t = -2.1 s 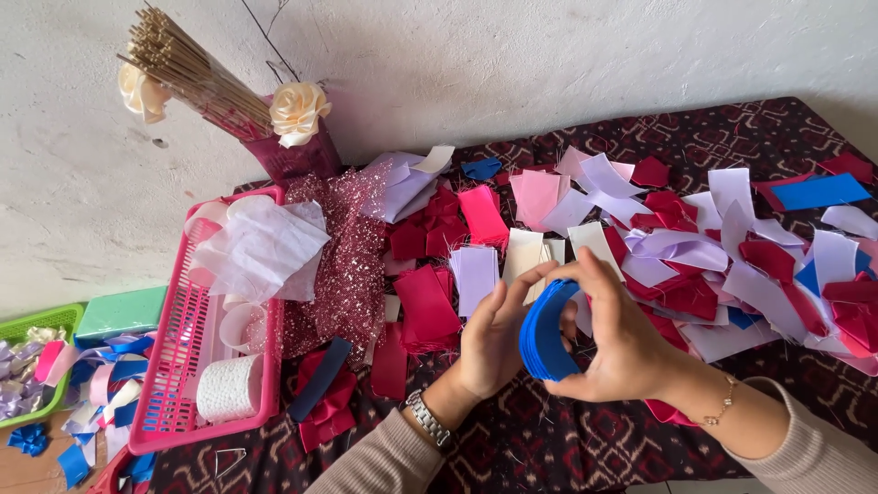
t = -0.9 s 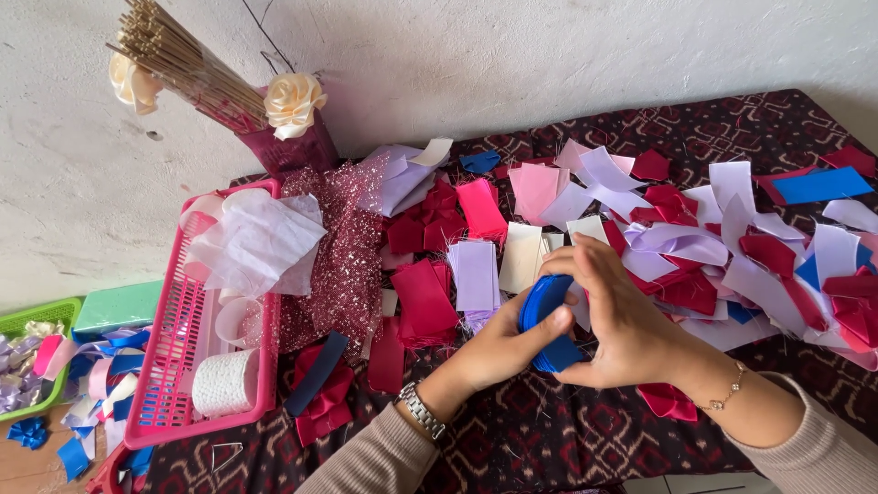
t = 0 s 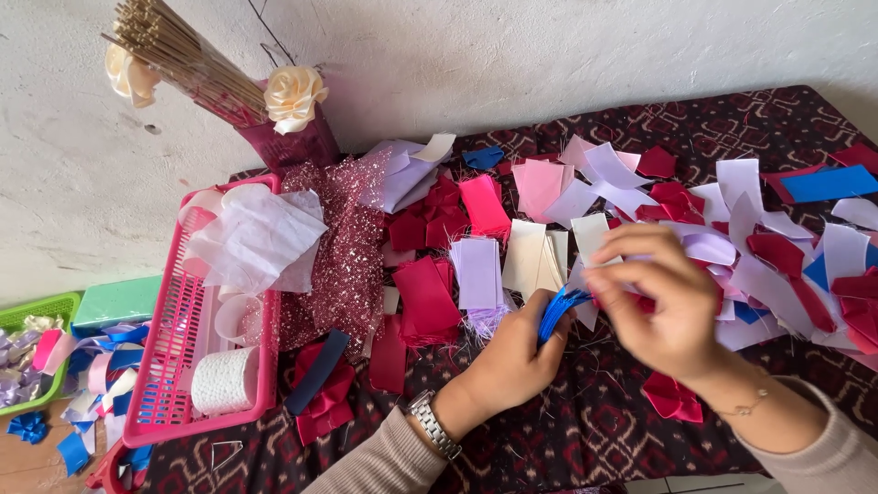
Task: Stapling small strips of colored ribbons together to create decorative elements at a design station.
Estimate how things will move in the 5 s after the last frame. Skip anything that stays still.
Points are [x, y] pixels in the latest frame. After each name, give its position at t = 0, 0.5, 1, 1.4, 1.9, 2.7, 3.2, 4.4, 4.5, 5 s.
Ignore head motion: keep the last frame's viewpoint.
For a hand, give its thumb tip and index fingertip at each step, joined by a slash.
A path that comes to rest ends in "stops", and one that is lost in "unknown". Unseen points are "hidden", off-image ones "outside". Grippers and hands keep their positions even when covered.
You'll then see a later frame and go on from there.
stack of blue ribbon strips: [554, 314] [542, 313] [548, 323] [540, 332] [536, 318] [535, 320] [526, 309] [533, 309] [534, 316] [524, 313]
blue ribbon strip: [829, 184] [829, 184] [829, 184] [829, 184] [829, 184] [776, 151] [597, 288] [537, 286] hidden hidden
blue ribbon strip: [818, 272] [818, 272] [818, 272] [818, 272] [818, 272] [818, 272] [818, 272] [818, 272] [818, 272] [772, 168]
left hand: [562, 325]/[566, 321] [567, 313]/[575, 306] [586, 335]/[584, 307] [528, 279]/[572, 274] [560, 306]/[570, 310] [551, 302]/[578, 308] [524, 268]/[568, 286] [553, 315]/[571, 279] [552, 318]/[569, 284] [539, 316]/[559, 286]
right hand: [593, 276]/[597, 280] [550, 407]/[575, 254] [557, 353]/[558, 258] [557, 355]/[550, 262] [545, 385]/[533, 260] [786, 148]/[805, 196] [601, 295]/[561, 259] [799, 210]/[803, 211] [818, 254]/[824, 245] [765, 202]/[766, 194]

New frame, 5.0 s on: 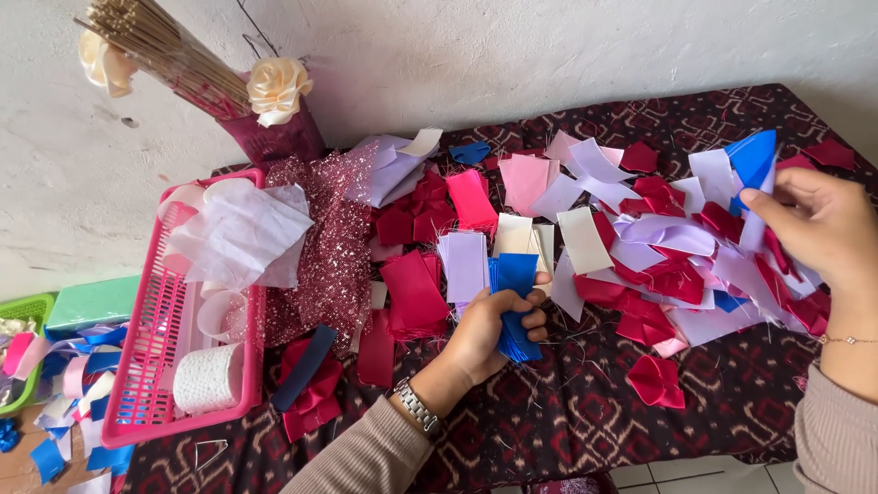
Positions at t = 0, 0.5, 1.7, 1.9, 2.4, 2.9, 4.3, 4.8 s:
stack of blue ribbon strips: [514, 306] [519, 309] [522, 313] [519, 311] [507, 304] [514, 304] [539, 340] [521, 317]
blue ribbon strip: [750, 161] [713, 171] [665, 199] [588, 266] [528, 283] [510, 286] hidden hidden
blue ribbon strip: hidden [838, 247] [838, 247] [838, 247] [838, 247] [838, 247] [838, 247] [767, 205]
left hand: [529, 308]/[548, 279] [535, 313]/[554, 283] [526, 271]/[553, 290] [526, 272]/[547, 284] [544, 296]/[545, 281] [516, 269]/[543, 265] [569, 338]/[576, 314] [544, 296]/[568, 297]
right hand: [744, 196]/[744, 187] [733, 194]/[735, 142] [700, 208]/[694, 211] [614, 263]/[606, 253] [565, 316]/[538, 274] [536, 382]/[556, 264] [533, 377]/[558, 283] [789, 208]/[847, 201]

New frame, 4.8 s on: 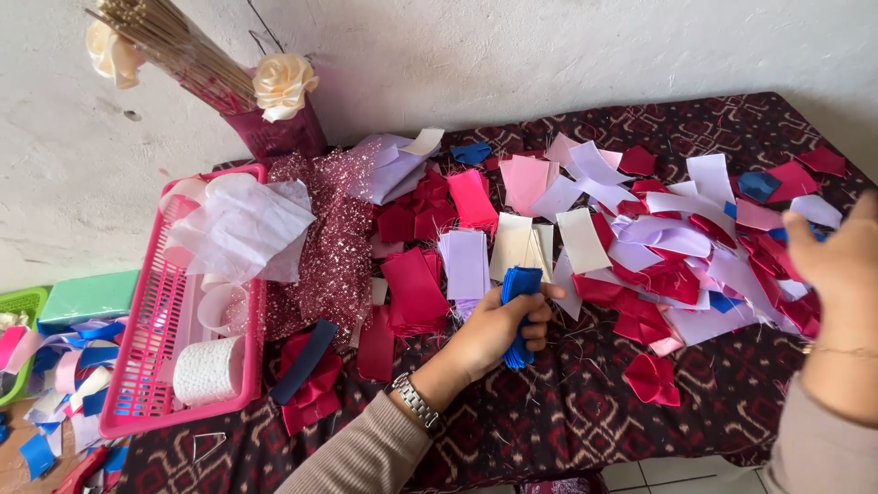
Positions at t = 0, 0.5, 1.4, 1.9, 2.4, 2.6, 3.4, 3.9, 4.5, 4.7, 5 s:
stack of blue ribbon strips: [519, 316] [519, 318] [504, 292] [513, 299] [508, 298] [506, 299] [505, 302] [510, 304] [511, 305] [509, 305] [521, 316]
blue ribbon strip: [766, 212] [725, 189] [527, 296] [531, 308] [520, 302] hidden hidden hidden hidden hidden hidden
blue ribbon strip: [778, 235] [724, 226] [649, 205] [649, 205] [649, 205] [649, 205] [641, 205] [573, 255] [510, 289] hidden hidden
left hand: [542, 296]/[565, 296] [542, 299]/[564, 300] [543, 285]/[542, 261] [532, 274]/[554, 265] [514, 263]/[536, 267] [511, 262]/[535, 269] [518, 263]/[538, 277] [514, 259]/[546, 277] [523, 269]/[546, 283] [524, 269]/[541, 283] [548, 286]/[550, 312]
right hand: [781, 213]/[837, 207] [725, 207]/[733, 195] [547, 320]/[554, 360] [526, 344]/[557, 373] [587, 290]/[570, 300] [625, 216]/[626, 209] [656, 216]/[652, 204] [601, 263]/[597, 262] [525, 347]/[516, 341] [518, 375]/[512, 342] [516, 363]/[521, 282]

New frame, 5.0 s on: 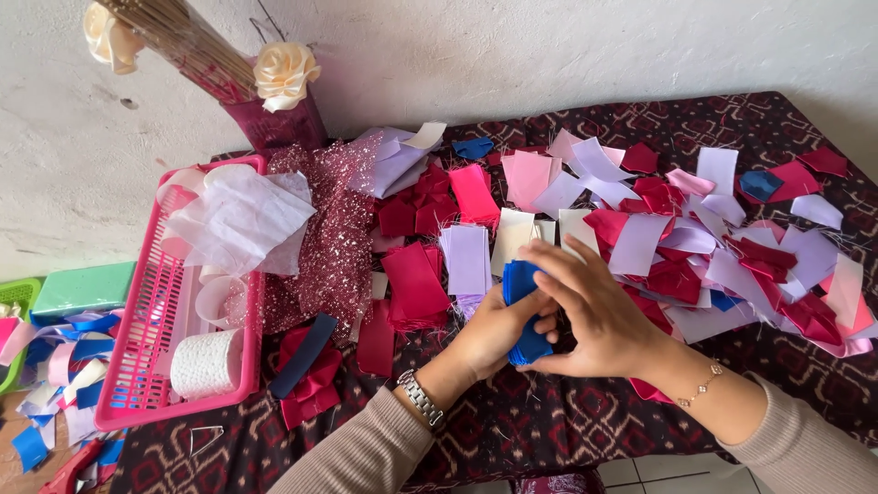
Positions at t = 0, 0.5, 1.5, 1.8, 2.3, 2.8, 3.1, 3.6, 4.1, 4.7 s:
stack of blue ribbon strips: [524, 313] [520, 312] [519, 310] [518, 311] [518, 311] [518, 310] [517, 307] [513, 305] [478, 277] [485, 277]
blue ribbon strip: hidden hidden [727, 284] [732, 282] [710, 239] [644, 233] [633, 240] [640, 225] [522, 264] [511, 290]
blue ribbon strip: hidden hidden hidden hidden [754, 236] [725, 237] [753, 235] [750, 248] stops
left hand: [551, 283]/[552, 309] [545, 284]/[559, 292] [544, 282]/[556, 291] [543, 284]/[557, 293] [543, 284]/[558, 292] [542, 282]/[557, 291] [538, 273]/[556, 290] [519, 255]/[552, 284] [514, 251]/[503, 270] [486, 244]/[508, 237]
right hand: [517, 360]/[526, 278] [720, 297]/[707, 289] [736, 292]/[722, 265] [722, 303]/[723, 263] [763, 226]/[754, 236] [760, 224]/[730, 220] [700, 228]/[750, 180] [639, 238]/[628, 239] [518, 260]/[530, 279] [586, 240]/[590, 252]

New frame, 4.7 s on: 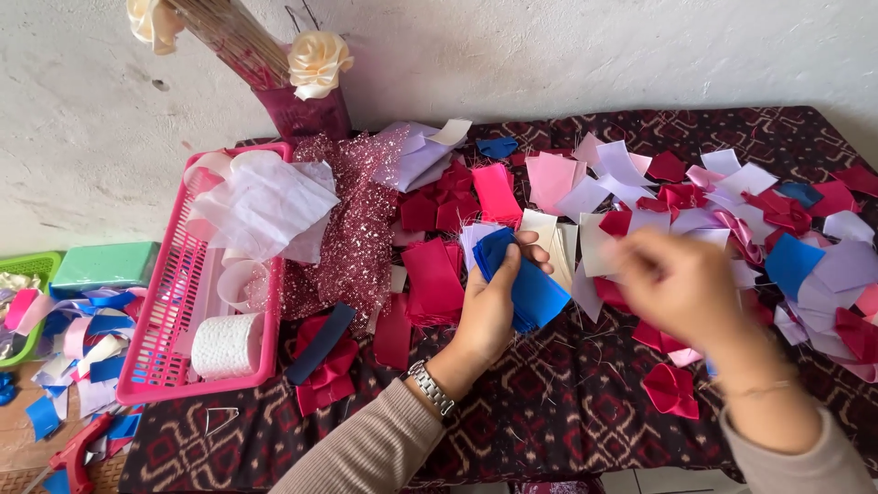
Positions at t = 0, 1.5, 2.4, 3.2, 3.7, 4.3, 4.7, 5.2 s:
stack of blue ribbon strips: [510, 277] [521, 290] [531, 296] stops
blue ribbon strip: [792, 263] [584, 287] [543, 312] hidden hidden hidden hidden hidden
bunch of red and lilac ribbon pieces: [661, 231] [661, 231] [661, 231] [714, 192] [709, 212] [716, 203] stops
left hand: [514, 244]/[535, 238] [522, 245]/[557, 257] [542, 260]/[566, 269] stops
right hand: [616, 247]/[620, 259] [586, 285]/[604, 318] [680, 282]/[691, 266] [732, 212]/[737, 198] [658, 307]/[651, 255] [670, 273]/[667, 253] [672, 304]/[654, 272] [655, 290]/[653, 287]

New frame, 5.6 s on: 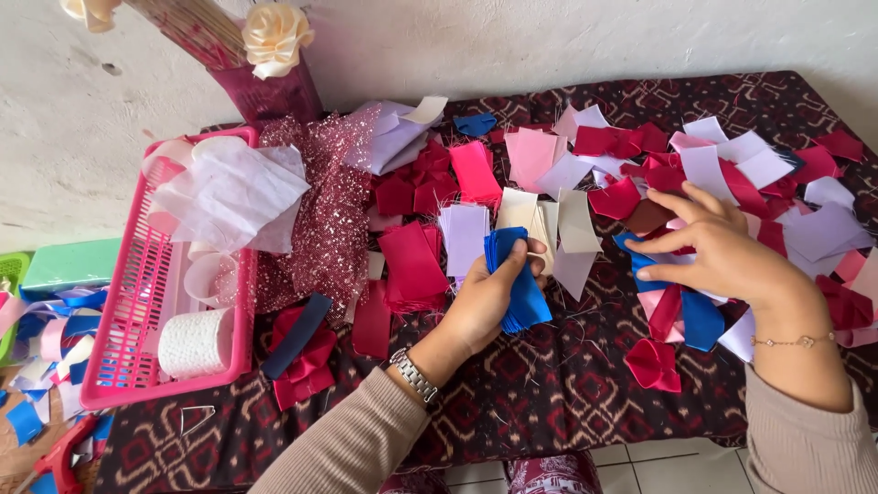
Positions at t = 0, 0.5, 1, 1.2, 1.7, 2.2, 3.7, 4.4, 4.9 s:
stack of blue ribbon strips: [516, 280] [515, 282] [514, 283] [515, 281] [509, 282] [517, 278] [520, 308] [517, 300] [511, 286]
blue ribbon strip: [638, 258] [677, 194] [621, 214] [587, 215] [507, 263] [518, 276] hidden hidden hidden
left hand: [522, 242]/[543, 251] [522, 243]/[544, 253] [527, 246]/[550, 253] [542, 253]/[549, 258] [526, 241]/[552, 245] [532, 240]/[550, 256] [551, 288]/[559, 270] [558, 297]/[549, 295] [553, 289]/[542, 278]
right hand: [646, 274]/[629, 259] [691, 201]/[675, 185] [630, 234]/[636, 211] [598, 237]/[613, 216] [521, 299]/[524, 302] [508, 341]/[534, 270] [517, 333]/[516, 257] [510, 340]/[526, 235] [673, 239]/[692, 168]

